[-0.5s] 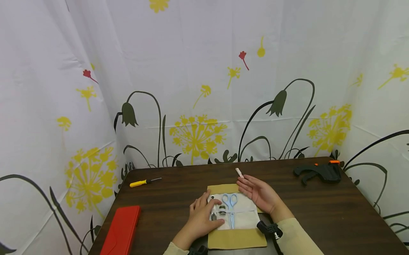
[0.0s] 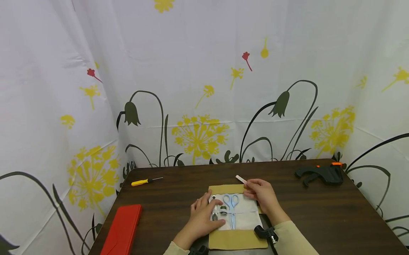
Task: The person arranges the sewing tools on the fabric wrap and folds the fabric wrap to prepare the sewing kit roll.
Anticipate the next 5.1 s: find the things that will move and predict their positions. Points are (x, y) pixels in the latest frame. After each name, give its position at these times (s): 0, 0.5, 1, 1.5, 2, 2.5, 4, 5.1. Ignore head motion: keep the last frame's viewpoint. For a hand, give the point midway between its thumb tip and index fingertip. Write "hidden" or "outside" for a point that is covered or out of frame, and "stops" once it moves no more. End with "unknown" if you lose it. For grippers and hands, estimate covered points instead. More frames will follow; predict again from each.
small white and pink seam ripper: (242, 180) (242, 180) (243, 180) (242, 182) (241, 184) (243, 183) (239, 189) (239, 197)
right hand: (239, 181) (237, 181) (237, 181) (236, 183) (236, 183) (239, 181) (230, 185) (228, 193)

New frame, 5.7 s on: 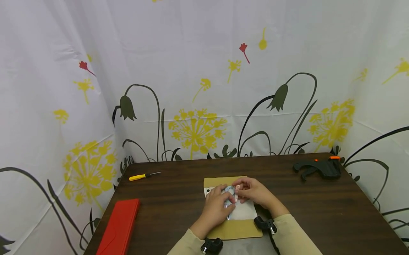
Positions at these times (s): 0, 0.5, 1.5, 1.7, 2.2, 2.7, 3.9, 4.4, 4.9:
small white and pink seam ripper: (236, 192) (236, 193) (235, 193) (235, 194) (235, 197) (235, 199) (234, 203) (232, 195) (229, 185)
left hand: (226, 203) (225, 200) (224, 201) (224, 200) (224, 201) (224, 201) (218, 189) (199, 186) (198, 190)
right hand: (225, 188) (225, 189) (224, 192) (224, 192) (225, 193) (224, 193) (226, 194) (219, 205) (214, 225)

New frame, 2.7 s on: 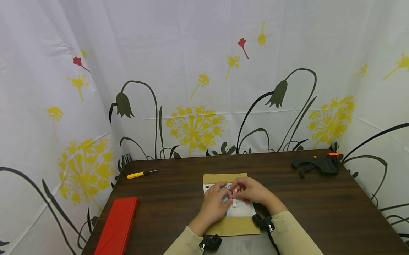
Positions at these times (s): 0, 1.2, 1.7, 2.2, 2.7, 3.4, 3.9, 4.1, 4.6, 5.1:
tan fabric tool wrap with white lining: (230, 203) (230, 203) (228, 204) (229, 201) (230, 188) (230, 183) (230, 182) (230, 182) (229, 185) (229, 194)
small white and pink seam ripper: (235, 198) (233, 202) (231, 195) (228, 185) (228, 185) (228, 185) (228, 185) (228, 185) hidden hidden
left hand: (223, 199) (217, 187) (197, 184) (197, 187) (196, 194) (203, 197) (200, 193) (199, 192) stops
right hand: (223, 191) (224, 192) (218, 203) (213, 223) (231, 207) (240, 196) (240, 192) (241, 189) stops

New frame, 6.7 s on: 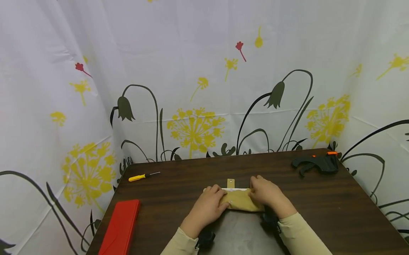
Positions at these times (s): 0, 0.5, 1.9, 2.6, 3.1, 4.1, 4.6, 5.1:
right hand: (242, 190) (227, 179) (223, 183) (223, 187) (224, 191) (224, 188) (224, 191) (224, 194)

